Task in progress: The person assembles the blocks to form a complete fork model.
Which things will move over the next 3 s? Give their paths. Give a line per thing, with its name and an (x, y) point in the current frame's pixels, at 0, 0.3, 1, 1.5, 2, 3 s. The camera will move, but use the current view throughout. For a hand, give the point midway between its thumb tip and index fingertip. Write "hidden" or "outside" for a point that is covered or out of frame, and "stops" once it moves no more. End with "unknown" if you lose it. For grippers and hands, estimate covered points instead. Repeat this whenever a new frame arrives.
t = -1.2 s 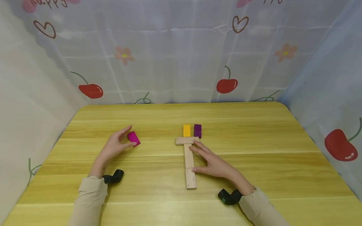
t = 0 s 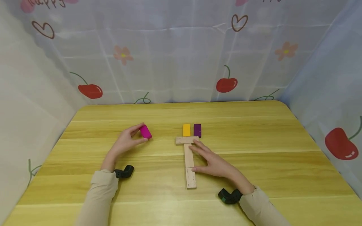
magenta rectangular block: (146, 132) (158, 129) (173, 129) (173, 129) (175, 130) (175, 131)
left hand: (147, 131) (160, 128) (175, 128) (174, 129) stops

